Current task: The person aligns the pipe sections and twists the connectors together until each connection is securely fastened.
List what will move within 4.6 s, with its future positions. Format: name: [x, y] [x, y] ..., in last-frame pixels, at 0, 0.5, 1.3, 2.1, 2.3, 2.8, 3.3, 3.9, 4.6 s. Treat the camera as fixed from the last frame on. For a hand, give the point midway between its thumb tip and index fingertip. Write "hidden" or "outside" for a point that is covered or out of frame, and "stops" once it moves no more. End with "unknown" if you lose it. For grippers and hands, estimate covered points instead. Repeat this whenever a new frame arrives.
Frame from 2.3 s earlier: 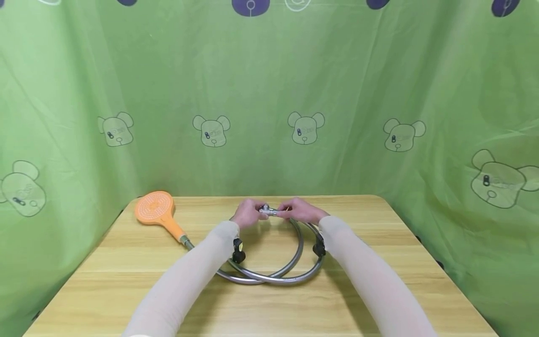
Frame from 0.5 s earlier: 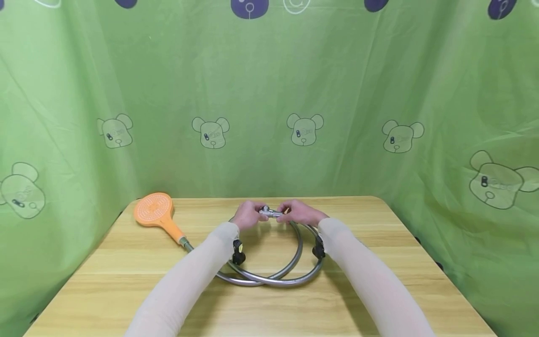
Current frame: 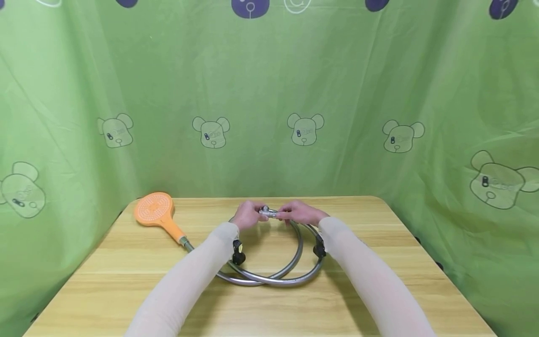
small chrome valve connector: [265, 212] [265, 211] [265, 212] [265, 210] [266, 208] [276, 202] [286, 201] [296, 203] [300, 208]
right hand: [290, 216] [289, 217] [289, 217] [289, 216] [291, 216] [298, 212] [307, 212] [315, 214] [319, 218]

